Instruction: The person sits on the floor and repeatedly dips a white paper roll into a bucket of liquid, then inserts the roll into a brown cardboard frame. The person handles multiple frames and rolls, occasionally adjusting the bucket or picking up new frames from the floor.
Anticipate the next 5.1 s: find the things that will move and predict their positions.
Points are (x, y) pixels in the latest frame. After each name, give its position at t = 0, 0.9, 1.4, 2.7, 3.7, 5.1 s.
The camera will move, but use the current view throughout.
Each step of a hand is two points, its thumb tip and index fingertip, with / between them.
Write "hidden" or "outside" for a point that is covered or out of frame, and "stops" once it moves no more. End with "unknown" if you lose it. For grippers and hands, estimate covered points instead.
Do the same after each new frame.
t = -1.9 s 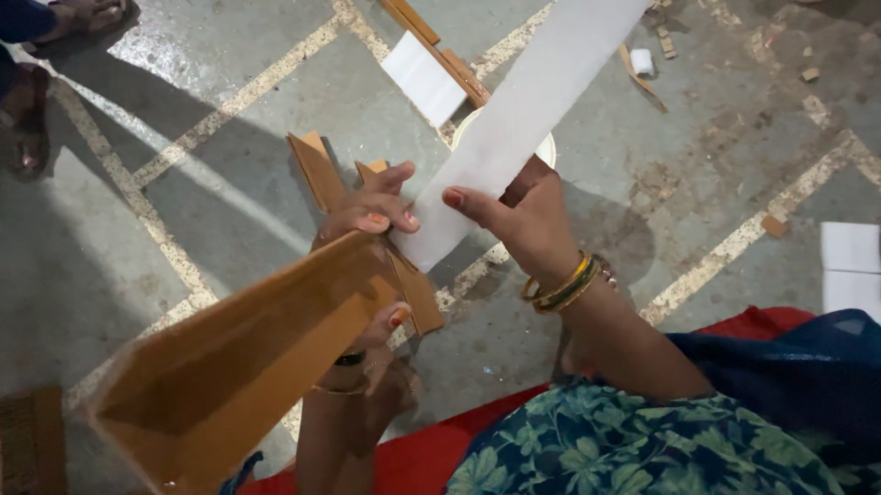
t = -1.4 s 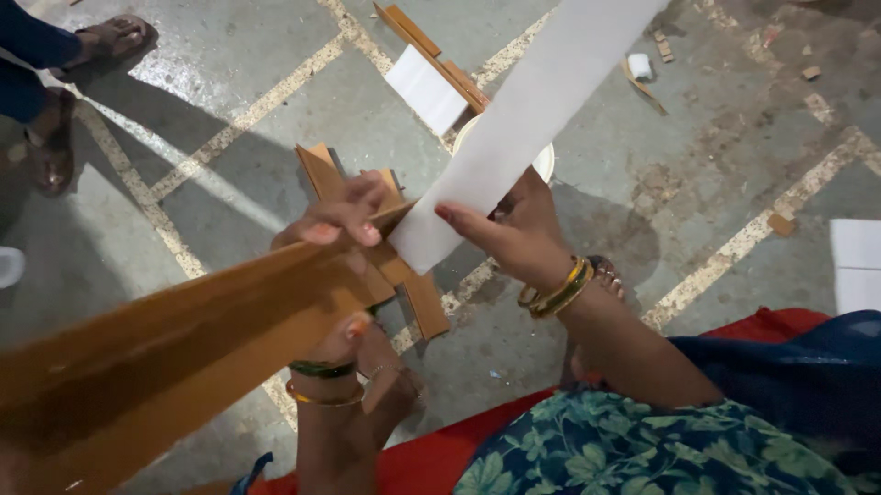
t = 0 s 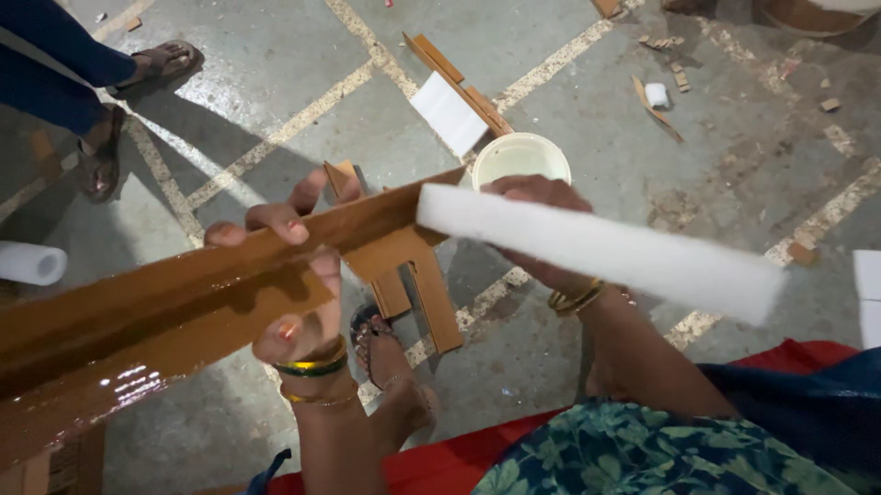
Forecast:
long white foam stick: (592, 250) (496, 358) (510, 298) (516, 358) (662, 144) (552, 243)
glue-coated brown cardboard angle: (220, 302) (215, 332) (201, 298) (287, 267) (262, 242) (296, 228)
left hand: (299, 323)/(246, 241) (365, 331)/(315, 242) (251, 324)/(194, 251) (395, 287)/(371, 192) (269, 279)/(268, 192) (314, 256)/(316, 177)
right hand: (487, 240)/(508, 194) (447, 309)/(450, 276) (463, 241)/(464, 222) (464, 301)/(453, 256) (609, 174)/(640, 137) (527, 252)/(517, 228)

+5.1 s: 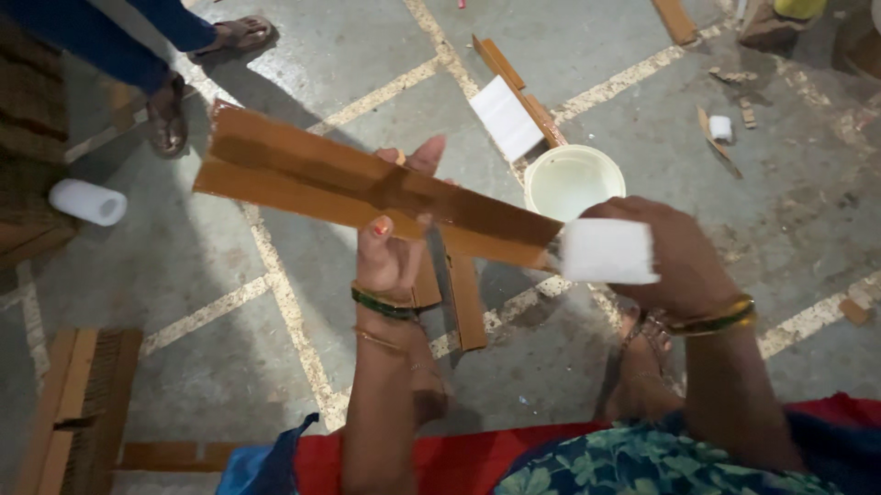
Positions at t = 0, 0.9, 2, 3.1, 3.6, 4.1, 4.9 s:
long white foam stick: (606, 250) (708, 184) (680, 171) (715, 286) (720, 189) (702, 188) (629, 224)
glue-coated brown cardboard angle: (372, 193) (417, 224) (534, 237) (470, 283) (474, 316) (479, 311) (451, 293)
left hand: (387, 220)/(396, 149) (462, 279)/(486, 214) (509, 284)/(519, 213) (458, 211)/(519, 227) (483, 222)/(540, 246) (470, 208)/(529, 203) (410, 182)/(497, 199)
right hand: (579, 255)/(573, 231) (619, 237)/(624, 214) (652, 193)/(624, 165) (559, 224)/(592, 190) (572, 195)/(596, 174) (560, 201)/(578, 178) (506, 267)/(523, 226)

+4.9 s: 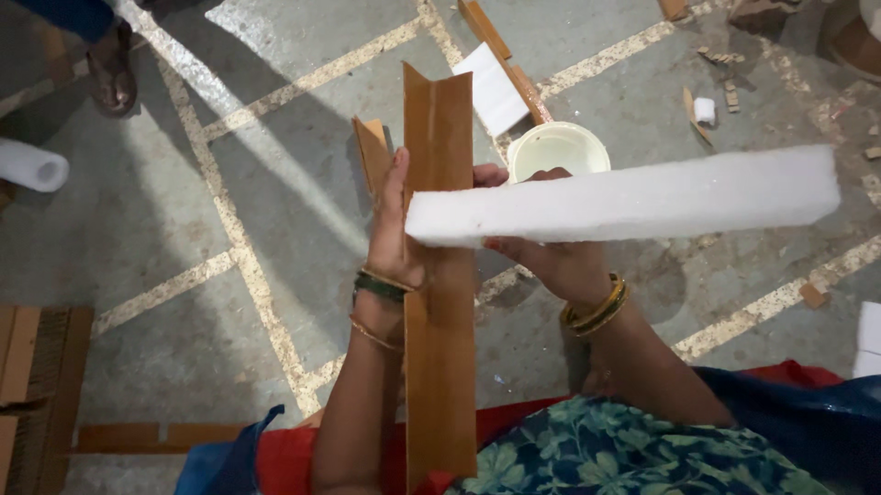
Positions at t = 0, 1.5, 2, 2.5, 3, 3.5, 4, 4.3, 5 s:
long white foam stick: (626, 203) (545, 227) (531, 217) (549, 209) (601, 197) (630, 196) (613, 202) (610, 203) (656, 149)
glue-coated brown cardboard angle: (440, 275) (261, 244) (299, 277) (312, 257) stops
left hand: (394, 149)/(487, 172) (165, 247)/(178, 230) (263, 326)/(268, 320) (341, 254)/(342, 255) (435, 219)/(434, 220) (425, 216)/(428, 234) (436, 222)/(433, 229) (414, 214)/(442, 225) (436, 234)/(432, 233)
right hand: (495, 245)/(514, 202) (535, 248)/(518, 220) (512, 238)/(508, 218) (521, 234)/(516, 212) (559, 211)/(553, 191) (578, 195)/(578, 174) (562, 198)/(562, 181) (561, 197)/(559, 181) (581, 170)/(600, 141)

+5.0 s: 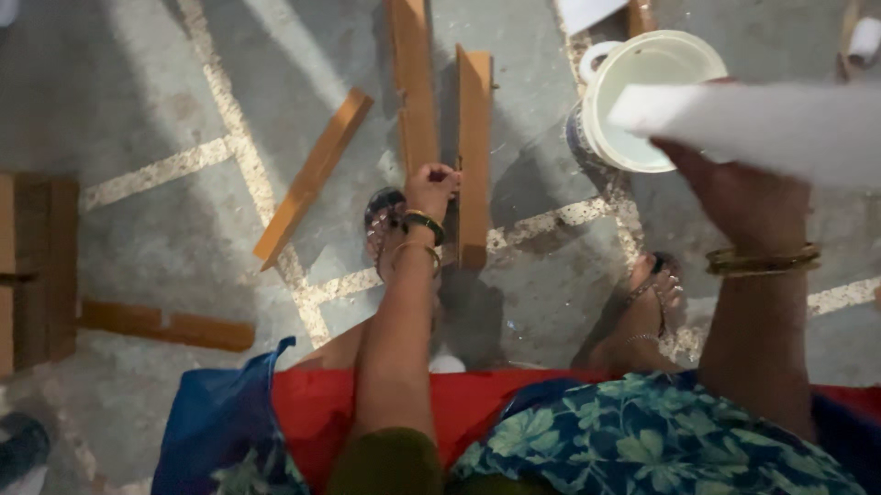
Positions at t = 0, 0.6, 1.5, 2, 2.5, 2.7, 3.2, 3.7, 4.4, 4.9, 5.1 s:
long white foam stick: (764, 127) (752, 65) (793, 47) (810, 40) (784, 80) (785, 76) (825, 71) (843, 113) (802, 120) (833, 104) (812, 105)
left hand: (455, 173)/(450, 172) (451, 168)/(448, 178) (565, 123)/(557, 119) (596, 131)/(589, 130) (533, 124)/(533, 144) (576, 106)/(560, 98) (627, 83)/(606, 64) outside/(564, 8) (116, 209)/(152, 217) (375, 195)/(364, 184) (387, 227)/(380, 217)
right hand: (659, 135)/(694, 103) (788, 69)/(790, 50) (769, 31)/(740, 40) (810, 35)/(819, 40) (754, 74)/(742, 91) (755, 73)/(732, 96) (794, 80)/(752, 84) (834, 108)/(775, 92) (854, 126)/(808, 114) (841, 116)/(800, 111) (837, 138)/(811, 128)

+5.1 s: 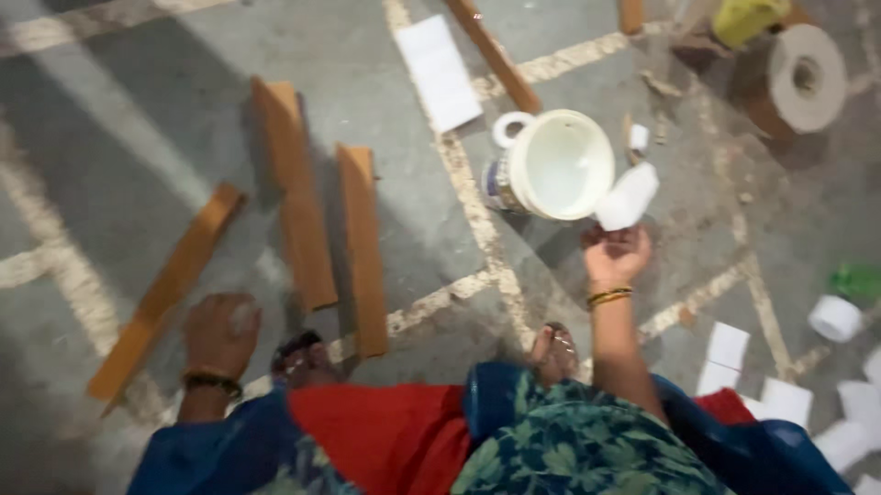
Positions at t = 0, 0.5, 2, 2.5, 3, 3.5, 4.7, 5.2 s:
long white foam stick: (628, 198) (609, 205) (619, 180) (605, 207) stops
glue-coated brown cardboard angle: (168, 293) (168, 293) (168, 293) (166, 255) (127, 284) stops
single brown cardboard angle: hidden hidden hidden hidden hidden (399, 81) (433, 31) (433, 31)
right hand: (645, 225)/(628, 215) (590, 223)/(612, 210) (593, 188)/(628, 188) (637, 204)/(672, 187) (414, 237)/(428, 223) (368, 189)/(378, 168) (292, 217)/(281, 195) (164, 170)/(159, 159)

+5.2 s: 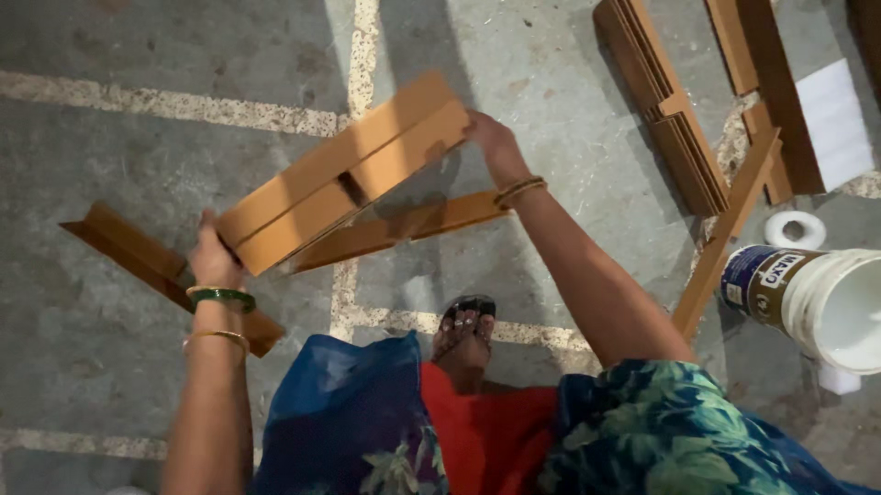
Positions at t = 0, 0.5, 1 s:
thick stack of notched cardboard angles: (344, 172) (592, 179) (654, 301)
left hand: (205, 213)/(231, 220) (397, 143)/(395, 114) (483, 281)/(480, 199)
right hand: (465, 129)/(461, 113) (789, 273)/(776, 241) (706, 402)/(711, 389)

